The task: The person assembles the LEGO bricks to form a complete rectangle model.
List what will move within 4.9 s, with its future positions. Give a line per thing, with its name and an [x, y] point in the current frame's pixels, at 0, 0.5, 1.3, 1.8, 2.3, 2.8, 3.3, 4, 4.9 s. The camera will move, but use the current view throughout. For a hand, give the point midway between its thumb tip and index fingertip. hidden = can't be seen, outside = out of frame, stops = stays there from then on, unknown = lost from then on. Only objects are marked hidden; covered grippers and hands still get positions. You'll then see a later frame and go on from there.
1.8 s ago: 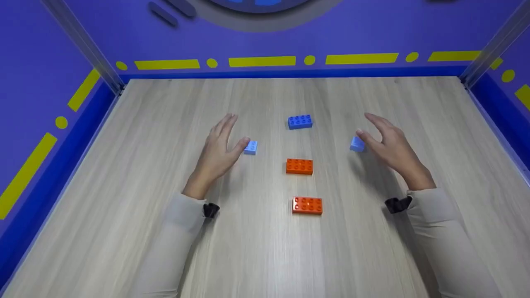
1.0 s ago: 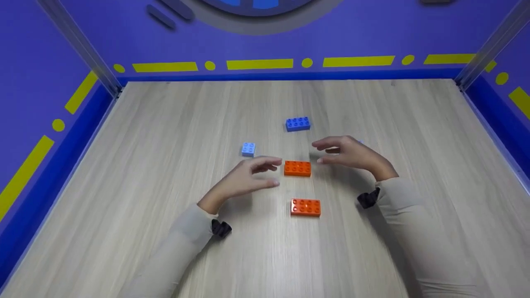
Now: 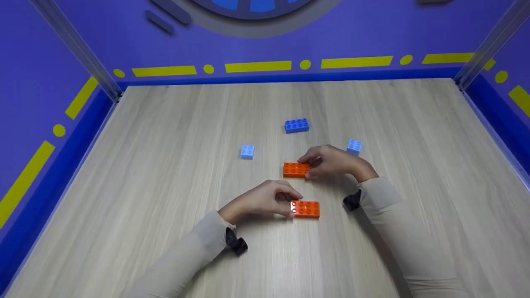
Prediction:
orange 2x4 LEGO brick: [305, 209] [303, 206] [294, 196] [290, 189] [285, 182] [285, 178] stops
orange 2x4 LEGO brick: [296, 170] [298, 168] [304, 168] [307, 169] [310, 169] [312, 171] stops
left hand: [301, 210] [298, 208] [291, 197] [286, 191] [281, 184] [280, 179] stops
right hand: [305, 174] [307, 173] [314, 172] [317, 172] [320, 173] stops

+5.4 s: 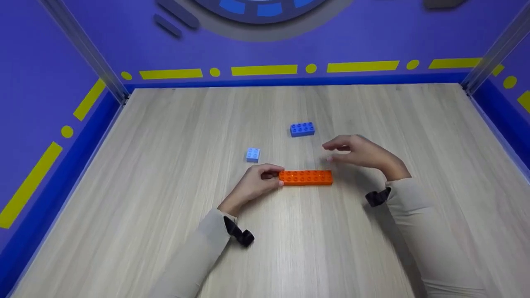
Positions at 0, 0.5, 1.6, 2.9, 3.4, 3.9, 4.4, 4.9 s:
blue 2x4 LEGO brick: [302, 129] [302, 129] [301, 130] [305, 140] [306, 143] [307, 145] [306, 149] [306, 152]
right hand: [329, 156] [327, 140] [309, 134] [310, 144] [311, 148] [311, 150] [311, 153] [310, 157]

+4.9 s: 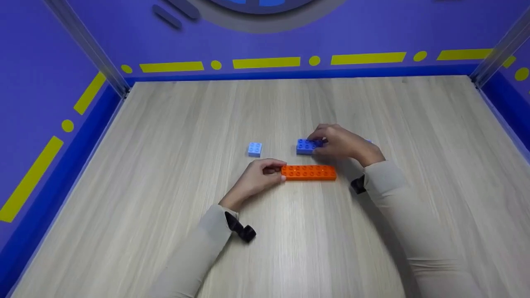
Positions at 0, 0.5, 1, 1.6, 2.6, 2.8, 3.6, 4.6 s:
blue 2x4 LEGO brick: [309, 147] [308, 149] [308, 153] [309, 158] [309, 166] stops
right hand: [313, 152] [312, 153] [312, 157] [313, 162] [314, 170] stops

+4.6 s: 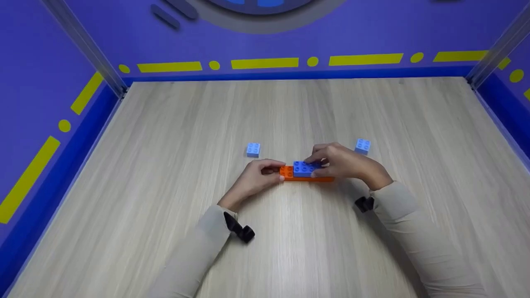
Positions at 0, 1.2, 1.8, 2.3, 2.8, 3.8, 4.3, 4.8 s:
left hand: [287, 174] [287, 174] [287, 175] [287, 174] [276, 164] [258, 153] [257, 158] [259, 159]

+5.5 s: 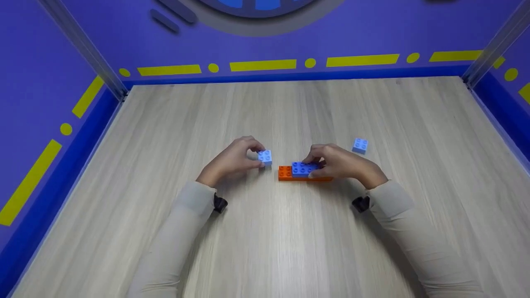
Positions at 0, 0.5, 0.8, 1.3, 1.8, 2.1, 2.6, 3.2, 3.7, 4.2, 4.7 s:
light blue 2x2 LEGO brick: [265, 157] [271, 159] [275, 161] [281, 164] [284, 166] stops
left hand: [268, 163] [273, 164] [277, 166] [281, 169] [285, 170] stops

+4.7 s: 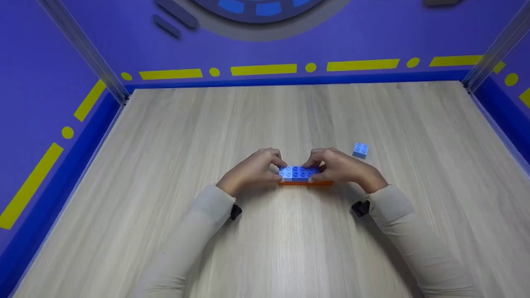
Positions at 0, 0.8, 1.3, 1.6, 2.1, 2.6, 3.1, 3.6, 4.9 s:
light blue 2x2 LEGO brick: [360, 150] [360, 150] [360, 150] [360, 150] [360, 150] [360, 150] [361, 149] [360, 150] [350, 155]
right hand: [310, 179] [310, 178] [310, 178] [313, 176] [330, 164] [349, 153] [361, 149] [363, 153] [352, 158]

